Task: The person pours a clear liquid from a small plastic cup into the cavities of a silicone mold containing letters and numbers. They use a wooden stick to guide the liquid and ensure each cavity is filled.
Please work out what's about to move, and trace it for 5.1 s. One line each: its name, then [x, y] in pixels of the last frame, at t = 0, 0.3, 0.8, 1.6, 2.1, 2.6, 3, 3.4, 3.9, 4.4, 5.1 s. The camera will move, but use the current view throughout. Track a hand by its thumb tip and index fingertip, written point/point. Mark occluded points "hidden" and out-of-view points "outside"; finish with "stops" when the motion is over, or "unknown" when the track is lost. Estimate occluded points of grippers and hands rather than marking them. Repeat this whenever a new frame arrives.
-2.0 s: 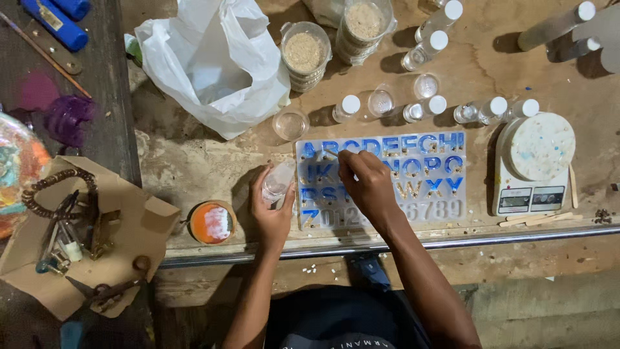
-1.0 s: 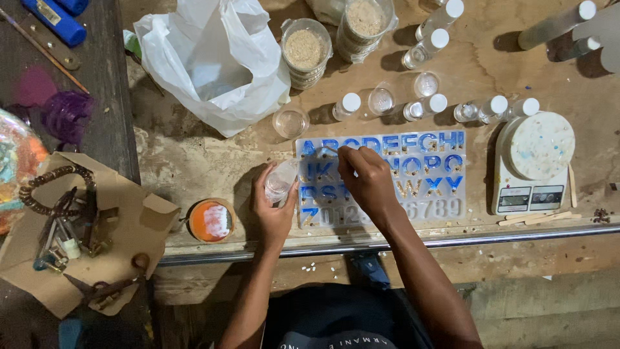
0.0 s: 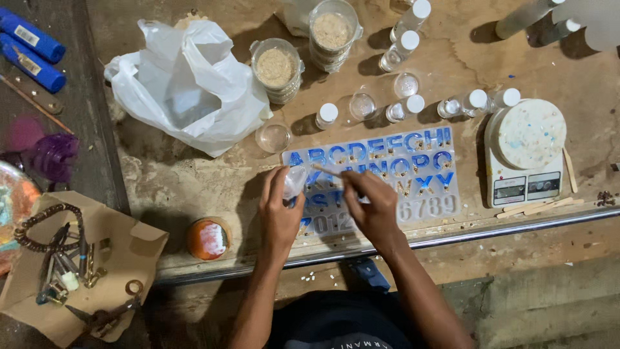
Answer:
small clear plastic cup: [294, 181] [299, 181] [297, 178] [297, 178] [296, 174] [295, 169] [295, 170] [296, 178] [300, 180] [303, 187] [302, 197]
flat wooden stick: [330, 172] [324, 175] [328, 167] [330, 164] [330, 163] [331, 162] [333, 161] [331, 164] [332, 172] [342, 178] [348, 183]
left hand: [297, 189]/[288, 164] [297, 191]/[291, 164] [295, 190]/[289, 164] [294, 189]/[289, 165] [295, 183]/[288, 162] [297, 179]/[286, 158] [299, 179]/[287, 159] [301, 186]/[289, 167] [310, 186]/[291, 170] [314, 189]/[296, 174] [314, 197]/[297, 183]
right hand: [344, 181]/[338, 181] [329, 181]/[325, 185] [338, 172]/[334, 176] [340, 169]/[336, 167] [338, 169]/[335, 166] [340, 168]/[337, 164] [341, 166]/[337, 163] [341, 166]/[336, 163] [352, 180]/[343, 176] [366, 184]/[358, 181] [372, 188]/[363, 185]

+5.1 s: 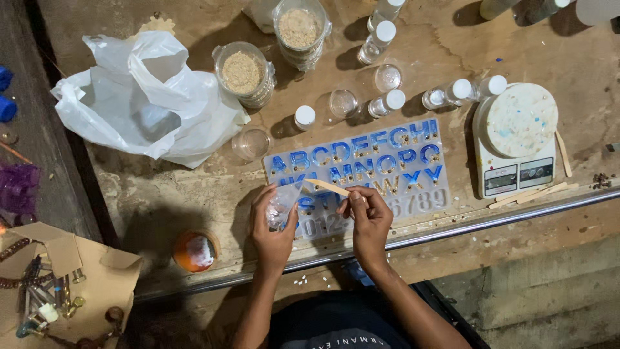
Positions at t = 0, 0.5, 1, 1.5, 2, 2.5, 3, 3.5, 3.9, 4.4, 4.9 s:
small clear plastic cup: [283, 205] [296, 187] [298, 183] [299, 181] stops
flat wooden stick: [329, 187] [342, 173] [338, 171] [331, 170] [331, 169] [331, 168] [333, 169] [335, 169] stops
left hand: [296, 204]/[276, 191] [302, 192]/[288, 173] [303, 193]/[292, 171] [300, 190]/[290, 168] [301, 191]/[291, 169] [300, 188]/[290, 167] [303, 188]/[293, 169] stops
right hand: [354, 191]/[345, 188] [365, 179]/[357, 175] [358, 176]/[349, 173] [339, 178]/[336, 173] [343, 174]/[336, 169] [344, 174]/[338, 168] [343, 174]/[337, 168] [345, 175]/[339, 169] [344, 175]/[340, 169] [341, 175]/[337, 169] [355, 172]/[346, 169]

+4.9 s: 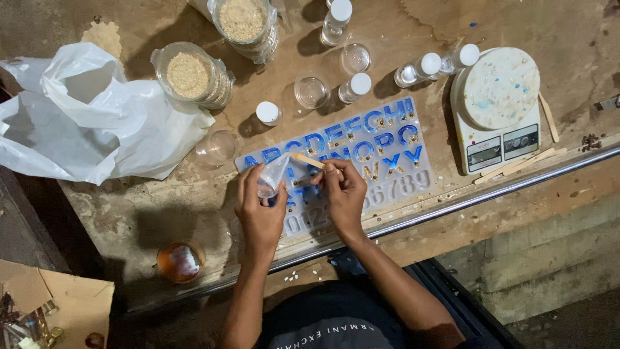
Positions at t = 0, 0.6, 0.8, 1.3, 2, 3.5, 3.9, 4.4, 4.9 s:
small clear plastic cup: [273, 174] [272, 178] [270, 179] [261, 190] [249, 219] [252, 220] [253, 217] [255, 212] [257, 212]
flat wooden stick: [311, 162] [309, 162] [308, 162] [301, 162] [302, 166] [307, 165] [298, 175] [295, 196] [293, 197]
left hand: [280, 183]/[263, 166] [282, 185]/[261, 169] [282, 183]/[259, 165] [277, 187]/[251, 172] [271, 211]/[241, 200] [276, 213]/[244, 203] [277, 209]/[245, 199] stops
right hand: [329, 163]/[320, 161] [326, 165]/[319, 160] [320, 166]/[314, 161] [308, 171]/[305, 164] [313, 177]/[308, 171] [324, 173]/[317, 167] [325, 180]/[315, 178] [312, 201]/[306, 200] [316, 207]/[312, 205]

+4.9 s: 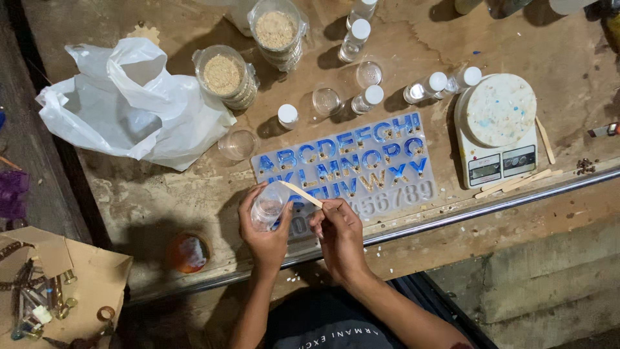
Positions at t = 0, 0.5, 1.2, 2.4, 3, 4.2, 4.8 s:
small clear plastic cup: [269, 205] [271, 213] [278, 227] [287, 231] [291, 231] [293, 227] [303, 177]
flat wooden stick: [303, 195] [321, 196] [334, 159] [329, 159] [328, 160] [331, 157] [335, 157]
left hand: [291, 202]/[260, 188] [294, 209]/[262, 196] [295, 226]/[271, 210] [299, 232]/[278, 217] [302, 230]/[282, 218] [305, 227]/[285, 211] [304, 187]/[295, 161]
right hand: [325, 205]/[321, 203] [347, 203]/[339, 199] [341, 167]/[337, 160] [336, 169]/[332, 164] [337, 168]/[331, 166] [342, 165]/[337, 162] [346, 166]/[341, 161]

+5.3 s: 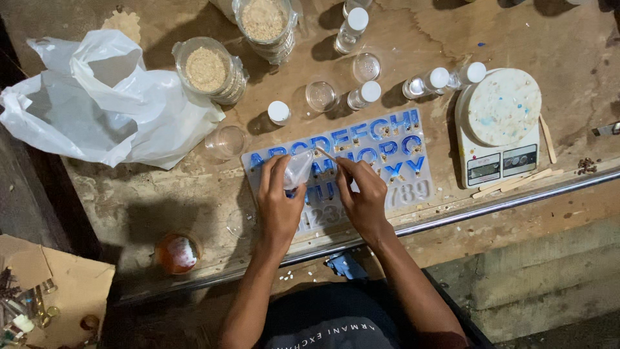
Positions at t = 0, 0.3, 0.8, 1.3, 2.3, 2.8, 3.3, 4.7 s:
small clear plastic cup: [297, 170] [298, 168] [298, 167] [299, 167] [298, 163] [297, 162] [292, 170] [280, 241]
flat wooden stick: [329, 156] [329, 154] [330, 154] [331, 154] [330, 155] [329, 155] [331, 157] [341, 208]
left hand: [298, 181]/[289, 153] [299, 179]/[291, 152] [299, 181]/[290, 153] [301, 177]/[290, 152] [302, 171]/[290, 150] [302, 170]/[289, 150] [300, 178]/[283, 158] [292, 248]/[275, 222]
right hand: [341, 166]/[336, 160] [342, 165]/[337, 158] [340, 164]/[336, 158] [343, 163]/[338, 157] [343, 165]/[338, 158] [338, 164]/[334, 157] [344, 165]/[339, 159] [366, 211]/[356, 209]

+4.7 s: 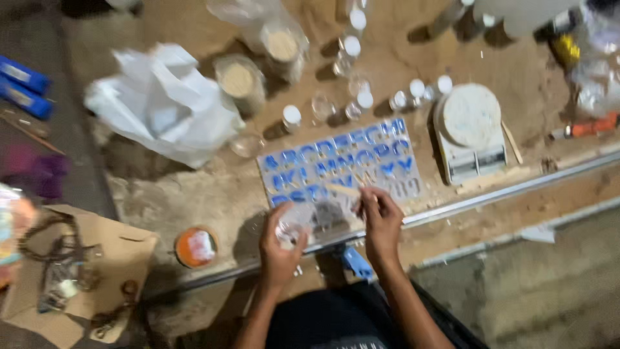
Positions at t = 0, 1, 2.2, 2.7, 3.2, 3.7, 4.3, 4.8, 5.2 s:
small clear plastic cup: [294, 223] [327, 179] [325, 164] [326, 160] stops
flat wooden stick: [345, 190] [379, 161] [355, 149] [356, 145] stops
left hand: [304, 230]/[289, 205] [338, 184]/[319, 165] [333, 168]/[318, 155] [334, 165]/[318, 151] stops
right hand: [366, 190]/[357, 190] [401, 158]/[393, 157] [375, 146]/[368, 145] stops

